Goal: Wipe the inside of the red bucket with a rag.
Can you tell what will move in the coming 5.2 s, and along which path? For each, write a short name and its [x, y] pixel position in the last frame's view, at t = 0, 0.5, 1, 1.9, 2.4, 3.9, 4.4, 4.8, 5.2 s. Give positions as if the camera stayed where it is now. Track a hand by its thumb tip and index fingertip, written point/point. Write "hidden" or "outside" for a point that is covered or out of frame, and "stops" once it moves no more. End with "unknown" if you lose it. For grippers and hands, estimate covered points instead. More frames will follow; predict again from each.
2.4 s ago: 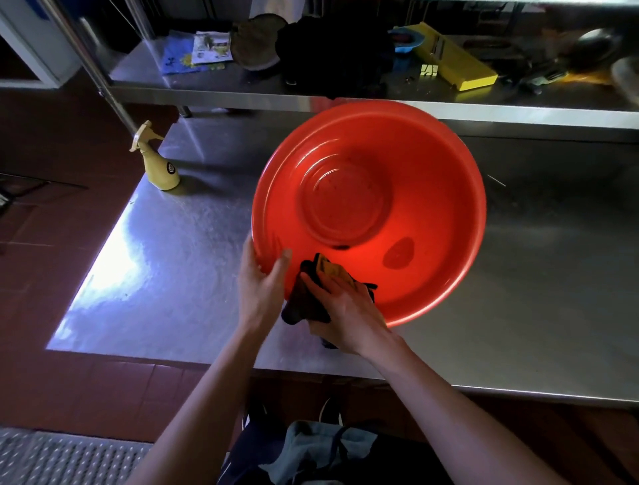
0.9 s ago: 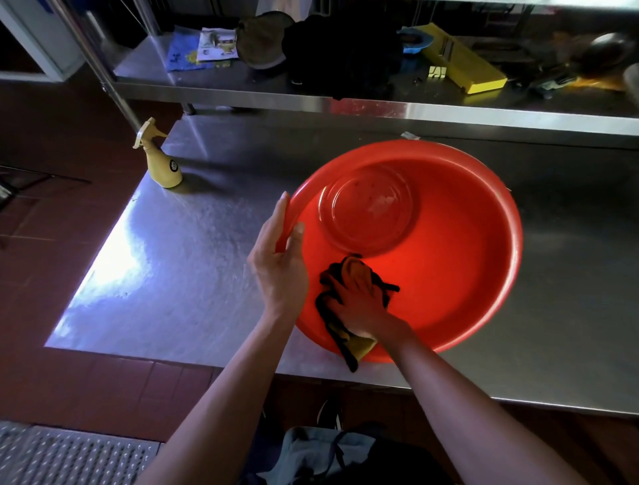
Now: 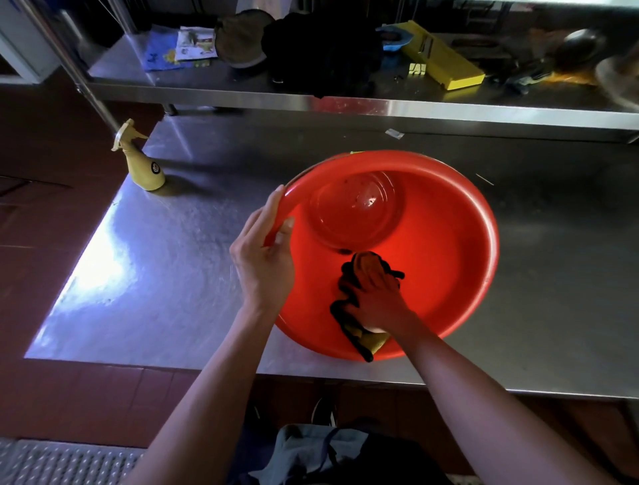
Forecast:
red plastic bucket: [381, 250] [370, 233] [361, 218] [370, 234] [371, 244] [296, 226] [319, 222] [347, 230] [364, 231]
yellow and black rag: [364, 300] [315, 299] [313, 286] [368, 296] [315, 305] [267, 307] [277, 301] [336, 294] [357, 285]
left hand: [287, 219]/[272, 189] [275, 197]/[263, 163] [272, 243]/[232, 213] [261, 234]/[242, 208] [264, 229]/[247, 203] [207, 240]/[183, 207] [222, 248]/[196, 217] [240, 244]/[221, 217] [259, 248]/[245, 212]
right hand: [341, 301]/[342, 279] [292, 344]/[297, 285] [301, 330]/[293, 274] [345, 299]/[351, 277] [283, 305]/[302, 269] [254, 310]/[249, 281] [250, 281]/[252, 269] [312, 289]/[312, 279] [326, 288]/[328, 274]

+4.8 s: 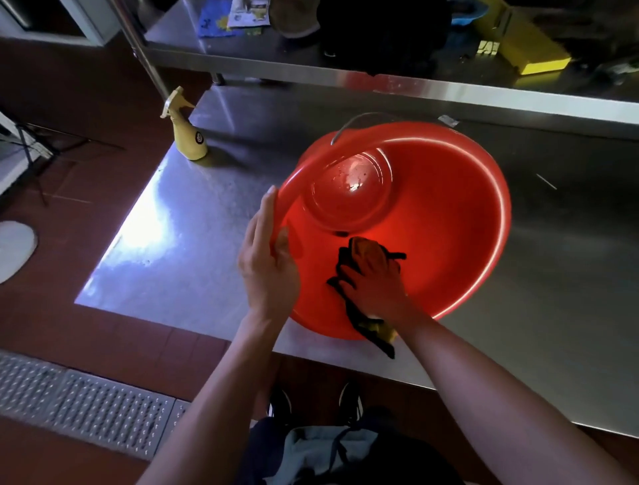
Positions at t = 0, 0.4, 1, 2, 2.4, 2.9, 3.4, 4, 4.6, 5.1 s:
red plastic bucket: [387, 224] [406, 228] [409, 222] [403, 202] [408, 212] [430, 236] [430, 234] [409, 227] [414, 207] [413, 214]
yellow and black rag: [364, 286] [387, 280] [339, 291] [341, 274] [358, 294] [420, 272] [369, 290] [366, 295] [375, 286] [360, 295]
left hand: [274, 226]/[258, 196] [293, 232]/[282, 194] [301, 228]/[293, 180] [307, 236]/[303, 228] [302, 231]/[304, 229] [328, 231]/[329, 221] [330, 229]/[329, 220] [315, 220]/[311, 210] [329, 244]/[306, 222] [307, 234]/[302, 218]
right hand: [340, 279]/[340, 267] [355, 280]/[358, 264] [320, 303]/[315, 269] [322, 305]/[322, 260] [342, 284]/[339, 264] [401, 277]/[403, 252] [341, 286]/[341, 266] [353, 345]/[354, 296] [368, 326]/[353, 276] [342, 304]/[338, 271]

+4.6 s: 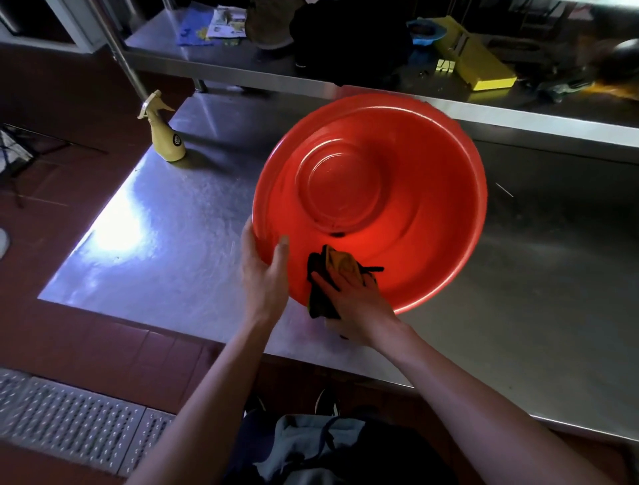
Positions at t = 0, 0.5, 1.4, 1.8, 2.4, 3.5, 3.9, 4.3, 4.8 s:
red plastic bucket: [367, 203] [361, 206] [361, 224] [362, 223] [348, 216] [347, 214] [366, 236] [374, 236] [363, 228]
yellow and black rag: [334, 280] [318, 287] [336, 285] [295, 288] [321, 291] [313, 297] [375, 278] [358, 290] [318, 296]
left hand: [283, 233]/[263, 214] [261, 223]/[257, 208] [267, 227]/[265, 207] [277, 213]/[271, 187] [258, 209]/[261, 197] [248, 239]/[227, 216] [260, 246]/[249, 218] [263, 248]/[257, 215] [257, 233]/[250, 190]
right hand: [327, 319]/[314, 270] [298, 294]/[300, 265] [312, 285]/[313, 269] [275, 276]/[279, 260] [312, 340]/[305, 292] [290, 295]/[294, 278] [354, 286]/[356, 257] [326, 297]/[335, 271] [294, 326]/[303, 279]

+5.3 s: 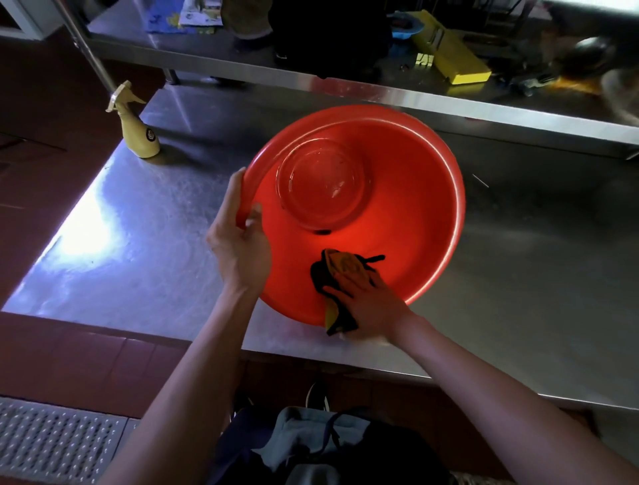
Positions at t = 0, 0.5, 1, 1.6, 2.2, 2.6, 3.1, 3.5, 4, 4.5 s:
red plastic bucket: [350, 213] [334, 194] [358, 202] [399, 220] [408, 219] [390, 207] [377, 211] [354, 189] [349, 178] [356, 180]
yellow and black rag: [339, 285] [319, 276] [314, 284] [389, 279] [348, 287] [322, 282] [326, 280] [323, 278] [309, 266] [342, 276]
left hand: [249, 210]/[240, 175] [251, 222]/[207, 191] [253, 217]/[234, 172] [296, 221]/[292, 177] [304, 222]/[303, 173] [286, 209]/[279, 161] [270, 219]/[254, 173] [249, 195]/[227, 151] [260, 193]/[247, 146] [287, 264]/[277, 239]
right hand: [336, 334]/[324, 284] [310, 320]/[299, 276] [287, 280]/[299, 257] [365, 277]/[371, 255] [319, 283]/[320, 272] [302, 274]/[298, 269] [300, 268]/[308, 267] [283, 266]/[295, 275] [298, 291]/[311, 273] [316, 281]/[310, 273]

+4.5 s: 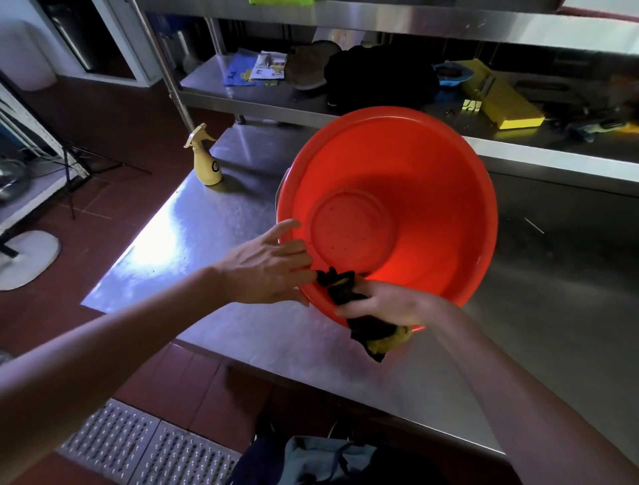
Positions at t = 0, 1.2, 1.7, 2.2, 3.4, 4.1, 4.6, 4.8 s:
red plastic bucket: [384, 220] [369, 242] [367, 235] [366, 227] [365, 235] [372, 239] [369, 233] [369, 239]
yellow and black rag: [363, 312] [343, 247] [330, 248] [318, 249] [348, 265] [344, 263] [327, 245] [332, 241]
left hand: [312, 293]/[306, 269] [301, 329]/[286, 312] unknown
right hand: [337, 313]/[333, 305] [341, 255]/[339, 248] unknown

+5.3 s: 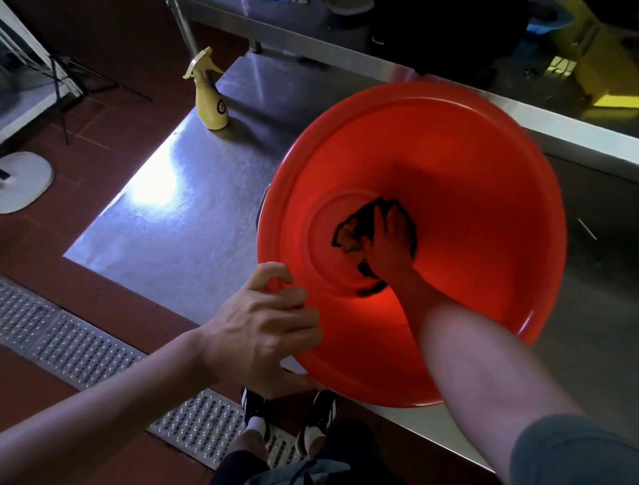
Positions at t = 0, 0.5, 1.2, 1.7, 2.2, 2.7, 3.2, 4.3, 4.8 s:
red plastic bucket: [407, 243] [411, 229] [409, 241] [414, 247] [412, 253] [417, 255] [418, 253] hidden hidden
yellow and black rag: [375, 235] [353, 225] [349, 223] [377, 238] [367, 252] [372, 252] [374, 257] hidden hidden
left hand: [332, 359]/[293, 335] [345, 348]/[306, 320] [316, 357]/[282, 326] [326, 362]/[296, 334] [330, 370]/[300, 336] [332, 374]/[303, 341] [334, 369]/[304, 337] unknown
right hand: [366, 240]/[381, 210] [326, 242]/[326, 204] [321, 244]/[322, 206] [360, 235]/[385, 211] [379, 264]/[384, 226] [382, 284]/[354, 240] [366, 286]/[370, 243] unknown

